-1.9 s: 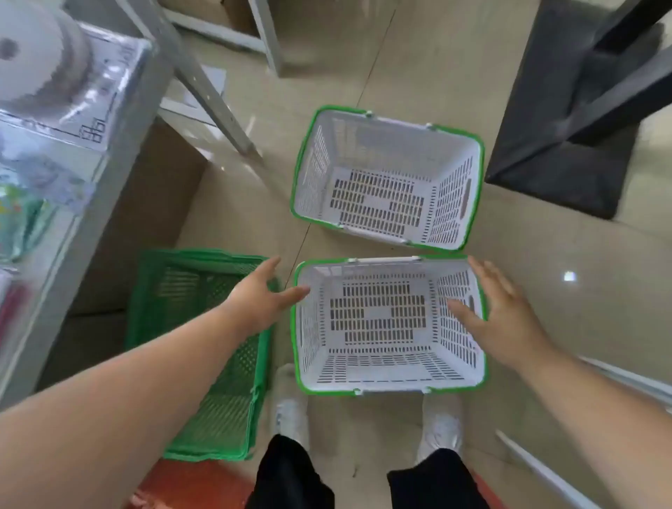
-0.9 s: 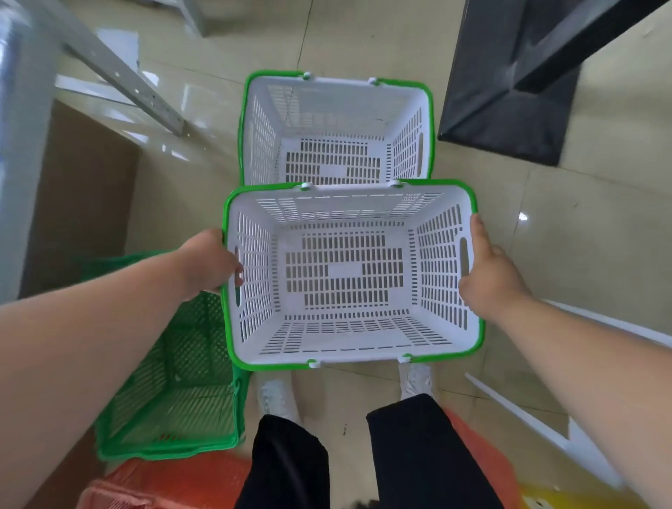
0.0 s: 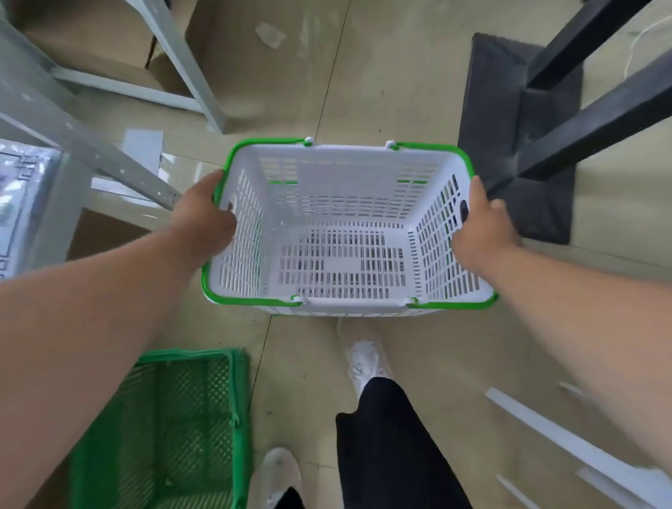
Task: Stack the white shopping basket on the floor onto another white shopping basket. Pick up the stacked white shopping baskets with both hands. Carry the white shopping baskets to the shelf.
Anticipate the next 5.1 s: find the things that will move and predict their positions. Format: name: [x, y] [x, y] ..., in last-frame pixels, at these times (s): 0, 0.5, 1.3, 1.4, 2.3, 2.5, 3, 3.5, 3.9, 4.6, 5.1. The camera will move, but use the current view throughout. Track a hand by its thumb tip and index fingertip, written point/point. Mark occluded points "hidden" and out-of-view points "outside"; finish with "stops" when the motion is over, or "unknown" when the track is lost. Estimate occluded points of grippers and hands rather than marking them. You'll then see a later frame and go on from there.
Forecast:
white shopping basket with green handles: [346, 233] [348, 208] [345, 242] [343, 249] [102, 384] [44, 460] outside outside outside outside outside
left hand: [223, 210]/[223, 170] [228, 191]/[237, 148] [252, 250]/[251, 199] [243, 257]/[242, 202] outside outside outside outside outside outside outside
right hand: [467, 232]/[481, 175] [458, 222]/[478, 173] [435, 263]/[445, 214] [438, 264]/[445, 215] [269, 229]/[278, 191] [186, 257]/[199, 228] [26, 438]/[42, 413] [48, 440]/[54, 409] [106, 420]/[83, 398] [182, 397]/[130, 389] [178, 393]/[126, 387]

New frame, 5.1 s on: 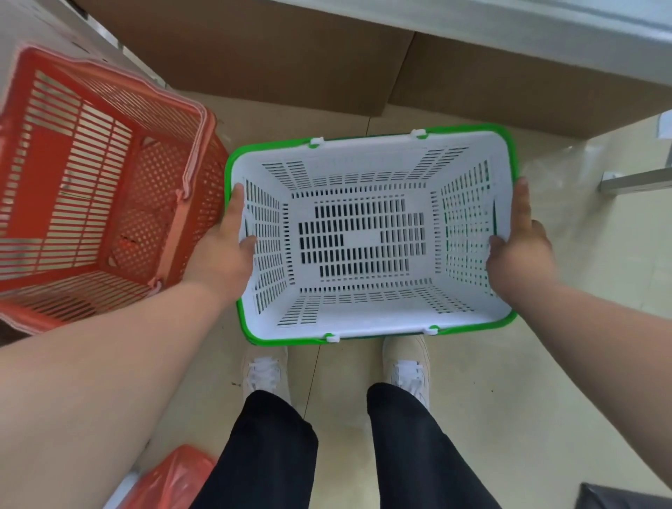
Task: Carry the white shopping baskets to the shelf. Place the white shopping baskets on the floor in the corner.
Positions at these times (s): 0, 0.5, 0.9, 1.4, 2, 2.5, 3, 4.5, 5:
white shopping basket with green handles: [370, 237] [306, 247] outside outside outside outside [17, 210] [22, 207] outside
left hand: [252, 236]/[237, 185] [49, 258]/outside outside outside outside outside outside outside outside
right hand: [498, 236]/[527, 180] [553, 209]/[536, 175] outside outside outside outside [92, 78]/outside [74, 81]/outside [8, 57]/outside

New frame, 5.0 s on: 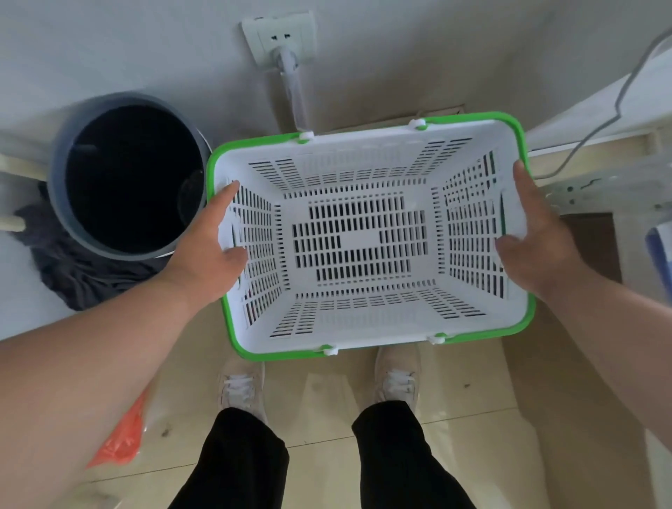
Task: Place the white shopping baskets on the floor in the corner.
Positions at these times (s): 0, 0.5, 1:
white shopping basket with green handles: [369, 238] [378, 202] [378, 206]
left hand: [237, 251]/[233, 185] [252, 218]/[254, 158] [263, 207]/[243, 143]
right hand: [508, 237]/[521, 158] [514, 199]/[521, 122] [509, 203]/[522, 128]

